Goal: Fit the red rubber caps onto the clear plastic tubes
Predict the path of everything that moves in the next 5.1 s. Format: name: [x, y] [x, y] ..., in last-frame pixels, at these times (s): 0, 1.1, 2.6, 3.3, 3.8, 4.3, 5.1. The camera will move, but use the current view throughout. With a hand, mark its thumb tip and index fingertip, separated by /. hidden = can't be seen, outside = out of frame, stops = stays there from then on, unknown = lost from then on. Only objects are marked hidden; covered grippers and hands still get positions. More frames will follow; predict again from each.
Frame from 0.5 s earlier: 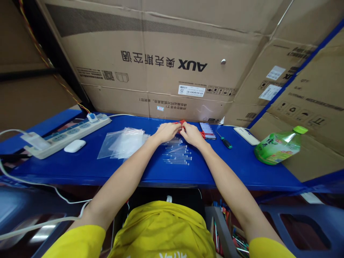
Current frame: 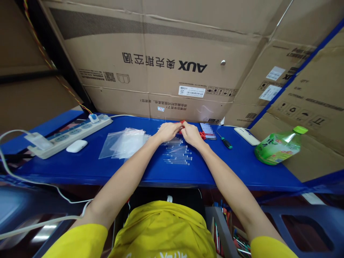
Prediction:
left hand: [180, 129]/[179, 131] [180, 128]/[179, 131] [181, 128]/[180, 131] [185, 121]/[185, 131] [176, 126]/[172, 130] [182, 135]/[179, 136] [175, 133]/[176, 133]
right hand: [183, 128]/[181, 129] [182, 129]/[182, 128] [183, 129]/[184, 128] [187, 122]/[187, 130] [187, 122]/[186, 125] [196, 126]/[196, 125] [197, 126]/[198, 131]

